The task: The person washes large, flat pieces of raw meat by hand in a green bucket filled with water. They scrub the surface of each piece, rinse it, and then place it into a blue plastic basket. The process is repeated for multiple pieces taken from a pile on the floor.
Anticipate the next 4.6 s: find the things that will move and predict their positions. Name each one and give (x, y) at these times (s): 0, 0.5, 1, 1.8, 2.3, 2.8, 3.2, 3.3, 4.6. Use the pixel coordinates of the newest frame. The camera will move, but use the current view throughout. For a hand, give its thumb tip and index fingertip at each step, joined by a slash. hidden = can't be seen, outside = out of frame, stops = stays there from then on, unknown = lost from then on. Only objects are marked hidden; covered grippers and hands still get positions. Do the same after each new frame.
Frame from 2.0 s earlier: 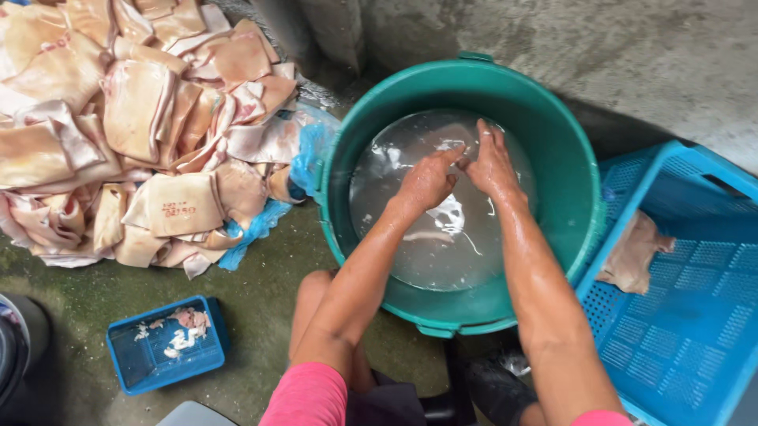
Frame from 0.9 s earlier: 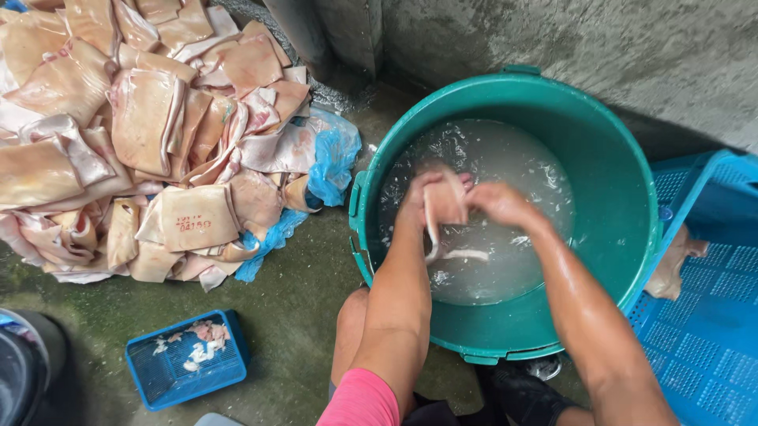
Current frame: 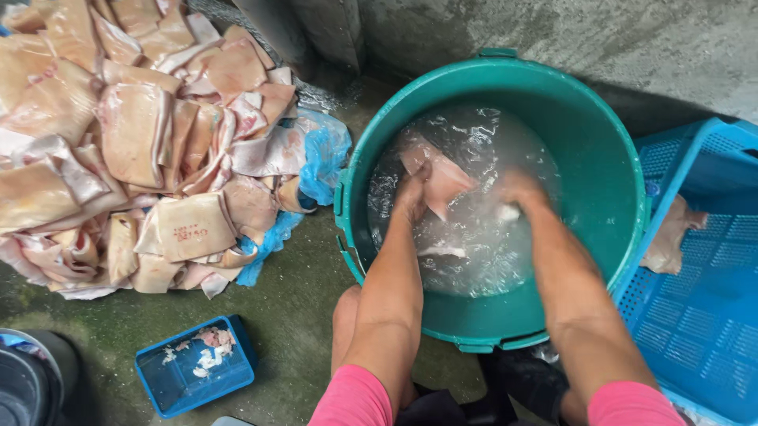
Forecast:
bunch of pale pork skin pieces: (438, 175) (441, 167) (470, 205) (453, 179) (463, 189) (454, 169) (459, 181) (466, 180) (463, 151)
left hand: (429, 162)/(431, 162) (414, 159)/(440, 165) (447, 190)/(451, 189) (414, 165)/(406, 155) (438, 178)/(453, 181) (439, 167)/(437, 168) (433, 176)/(448, 176) (424, 165)/(447, 170) (449, 156)/(444, 135)
right hand: (494, 194)/(504, 177) (443, 203)/(441, 196) (501, 163)/(501, 155) (499, 205)/(497, 185) (471, 175)/(470, 158) (455, 163)/(466, 144) (462, 173)/(475, 145) (457, 172)/(474, 147) (478, 156)/(479, 121)

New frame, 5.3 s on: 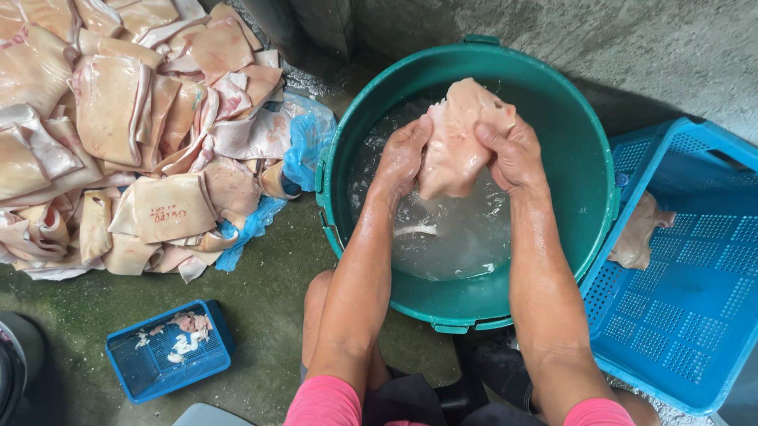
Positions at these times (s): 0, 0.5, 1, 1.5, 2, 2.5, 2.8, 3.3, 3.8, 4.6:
bunch of pale pork skin pieces: (459, 138) (471, 130) (467, 146) (478, 140) (452, 146) (455, 128) (460, 135) (454, 143) (464, 123) (453, 111)
left hand: (425, 120)/(444, 126) (449, 146)/(454, 123) (443, 124)/(457, 121) (449, 166)/(467, 124) (458, 133)/(462, 123) (437, 107)/(446, 101) (432, 102)/(446, 97) (428, 104)/(444, 106) (455, 130)/(456, 119) (435, 105)/(436, 95)
right hand: (483, 127)/(481, 103) (481, 136)/(502, 94) (478, 128)/(513, 90) (515, 107)/(532, 92) (479, 132)/(490, 121) (428, 188)/(441, 161) (422, 191)/(433, 159) (552, 145)/(574, 106) (468, 190)/(467, 160) (464, 187)/(462, 192)

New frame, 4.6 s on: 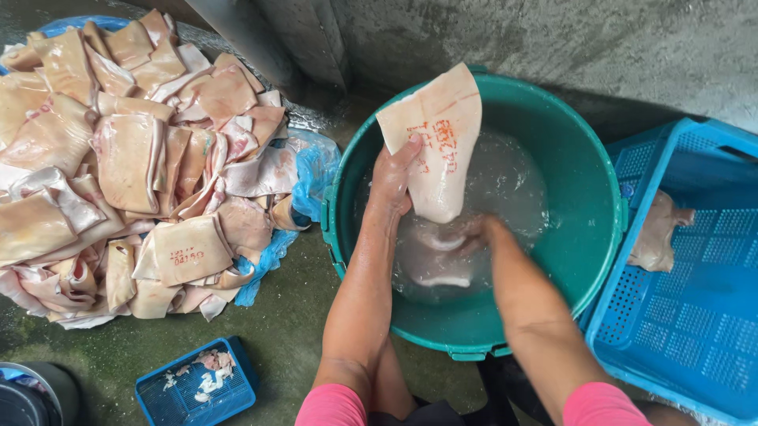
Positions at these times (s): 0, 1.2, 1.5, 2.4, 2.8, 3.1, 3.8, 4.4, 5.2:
bunch of pale pork skin pieces: (436, 142) (453, 162) (443, 197) (505, 141) (493, 165) (530, 153) outside (624, 288) (549, 272)
left hand: (417, 139)/(420, 128) (434, 153)/(444, 145) (423, 176)/(430, 177) (481, 168)/(464, 123) (480, 182)/(459, 157) (510, 174)/(484, 145) outside/(755, 178) (623, 278)/(604, 250) (549, 258)/(536, 235)
right hand: (463, 208)/(463, 213) (504, 157)/(499, 136) (507, 183)/(493, 189) (503, 181)/(513, 143) (492, 195)/(510, 158) (522, 186)/(542, 160) (755, 256)/outside (644, 312)/(659, 281) (570, 275)/(594, 271)

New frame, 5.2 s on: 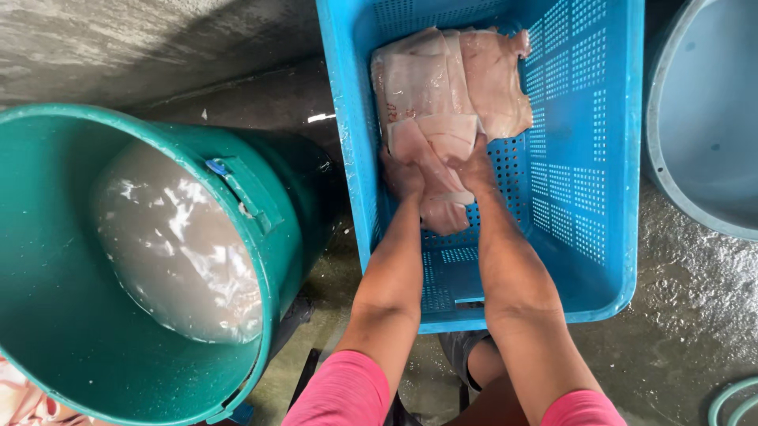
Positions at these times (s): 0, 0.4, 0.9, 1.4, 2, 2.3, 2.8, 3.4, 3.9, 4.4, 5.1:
bunch of pale pork skin pieces: (436, 166) (439, 176) (394, 218) stops
bunch of tan pork skin pieces: hidden hidden hidden hidden hidden (314, 264) (178, 293) (99, 286) (97, 268) (134, 230) (223, 215)
left hand: (411, 160)/(382, 145) (418, 163)/(388, 152) (412, 143)/(374, 73) (138, 261)/(17, 229) (180, 270)/(156, 231) (169, 284)/(117, 243) (166, 296)/(132, 252) (76, 284)/(92, 263) (65, 277)/(96, 247) (100, 246)/(133, 215) (202, 224)/(192, 211)
right hand: (447, 161)/(478, 134) (464, 151)/(486, 145) (425, 99)/(454, 56) (140, 237)/(135, 173) (300, 293)/(301, 275) (328, 265)/(329, 251) (178, 264)/(183, 254) (290, 175)/(299, 169) (289, 179)/(297, 172) (179, 270)/(159, 226) (306, 181)/(326, 169)

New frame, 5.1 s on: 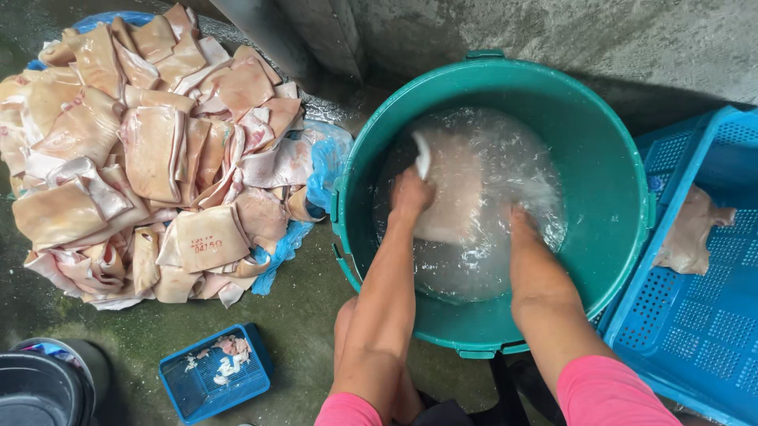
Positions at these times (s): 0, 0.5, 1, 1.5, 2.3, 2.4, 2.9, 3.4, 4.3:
bunch of tan pork skin pieces: (448, 187) (443, 174) (446, 178) (444, 174) (457, 192) (462, 195) (456, 174) (506, 134) (453, 199)
left hand: (430, 182)/(420, 167) (423, 176)/(409, 164) (419, 181)/(410, 179) (423, 179)/(434, 181) (440, 180)/(435, 186) (444, 184)/(438, 186) (433, 174)/(424, 159) (466, 170)/(458, 140) (439, 194)/(434, 187)
right hand: (490, 204)/(502, 206) (448, 224)/(454, 226) (512, 170)/(521, 179) (485, 209)/(465, 184) (486, 169)/(490, 175) (491, 173)/(489, 182) (476, 171)/(494, 157) (514, 174)/(555, 117) (473, 165)/(471, 167)

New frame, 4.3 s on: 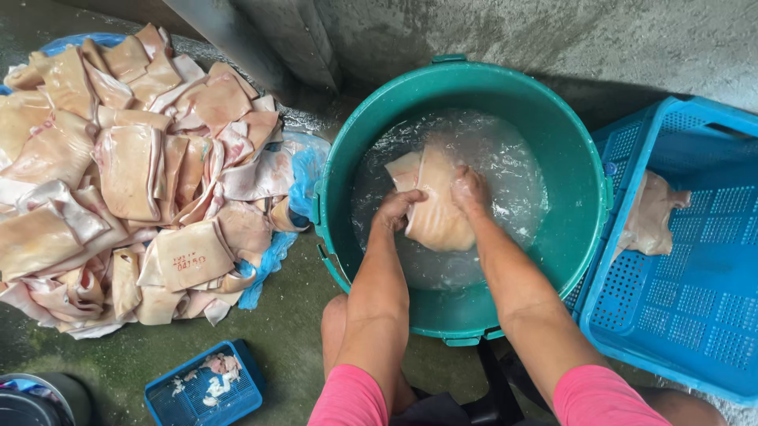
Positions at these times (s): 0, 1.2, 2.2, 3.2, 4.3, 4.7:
bunch of tan pork skin pieces: (436, 199) (429, 174) (436, 193) (493, 125) (501, 120) (518, 117)
left hand: (422, 194)/(417, 188) (413, 168)/(416, 170) (418, 185)/(422, 187) (454, 160)/(445, 135) (458, 156)/(451, 135) (473, 156)/(467, 132)
right hand: (452, 165)/(451, 168) (444, 176)/(472, 148) (468, 166)/(468, 168) (510, 182)/(529, 139) (518, 177)/(528, 146) (533, 177)/(548, 146)

